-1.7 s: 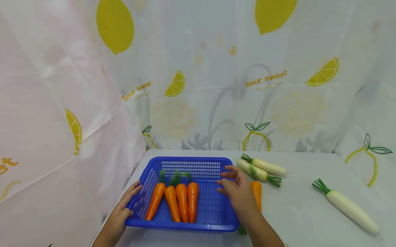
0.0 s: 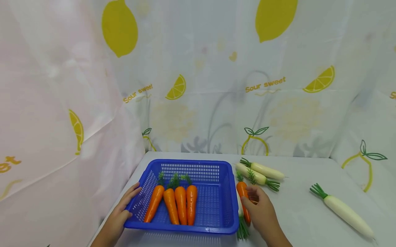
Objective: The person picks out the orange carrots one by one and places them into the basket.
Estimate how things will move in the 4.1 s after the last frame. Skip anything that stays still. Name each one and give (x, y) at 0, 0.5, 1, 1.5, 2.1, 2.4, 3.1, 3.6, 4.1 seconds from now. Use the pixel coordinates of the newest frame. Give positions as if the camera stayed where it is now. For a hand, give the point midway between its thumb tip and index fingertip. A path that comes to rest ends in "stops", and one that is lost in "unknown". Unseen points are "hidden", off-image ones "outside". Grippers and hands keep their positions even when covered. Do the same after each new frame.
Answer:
right hand: (241, 193) (247, 194) (251, 192) (250, 192) (250, 195) (250, 195) (252, 195) stops

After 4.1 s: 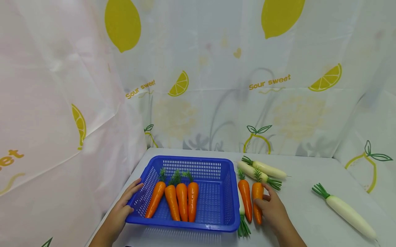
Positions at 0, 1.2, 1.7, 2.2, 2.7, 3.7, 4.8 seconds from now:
light orange carrot: (258, 200) (255, 196) (251, 194) (244, 194) (238, 193) (227, 190) (211, 188)
right hand: (255, 191) (255, 186) (250, 183) (243, 184) (237, 182) (226, 177) (209, 175)

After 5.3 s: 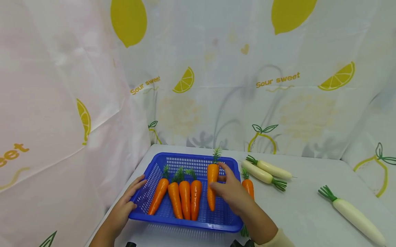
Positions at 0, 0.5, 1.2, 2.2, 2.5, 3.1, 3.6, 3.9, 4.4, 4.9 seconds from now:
light orange carrot: (212, 185) (209, 187) (205, 193) (215, 201) stops
right hand: (210, 174) (207, 176) (206, 175) (207, 175) (207, 175) (211, 173) (221, 171) (227, 170) (238, 170) (243, 174)

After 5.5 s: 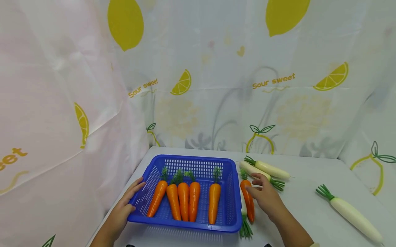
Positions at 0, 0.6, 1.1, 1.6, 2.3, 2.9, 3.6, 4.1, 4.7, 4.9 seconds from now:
dark orange carrot: (248, 198) (248, 198) (249, 197) (249, 198) (249, 198) (250, 198) (250, 197) (249, 192) (251, 187) (250, 186)
right hand: (245, 181) (246, 186) (243, 186) (243, 188) (243, 188) (246, 188) (246, 186) (245, 181) (247, 174) (246, 173)

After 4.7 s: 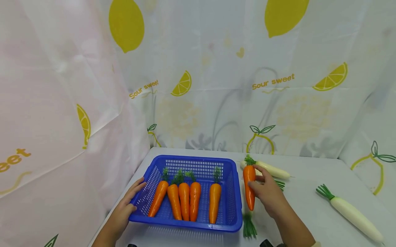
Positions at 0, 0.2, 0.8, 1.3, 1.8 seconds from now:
dark orange carrot: (249, 185) (248, 184) (233, 186) (224, 186) (217, 187)
right hand: (247, 174) (246, 173) (232, 172) (223, 173) (216, 175)

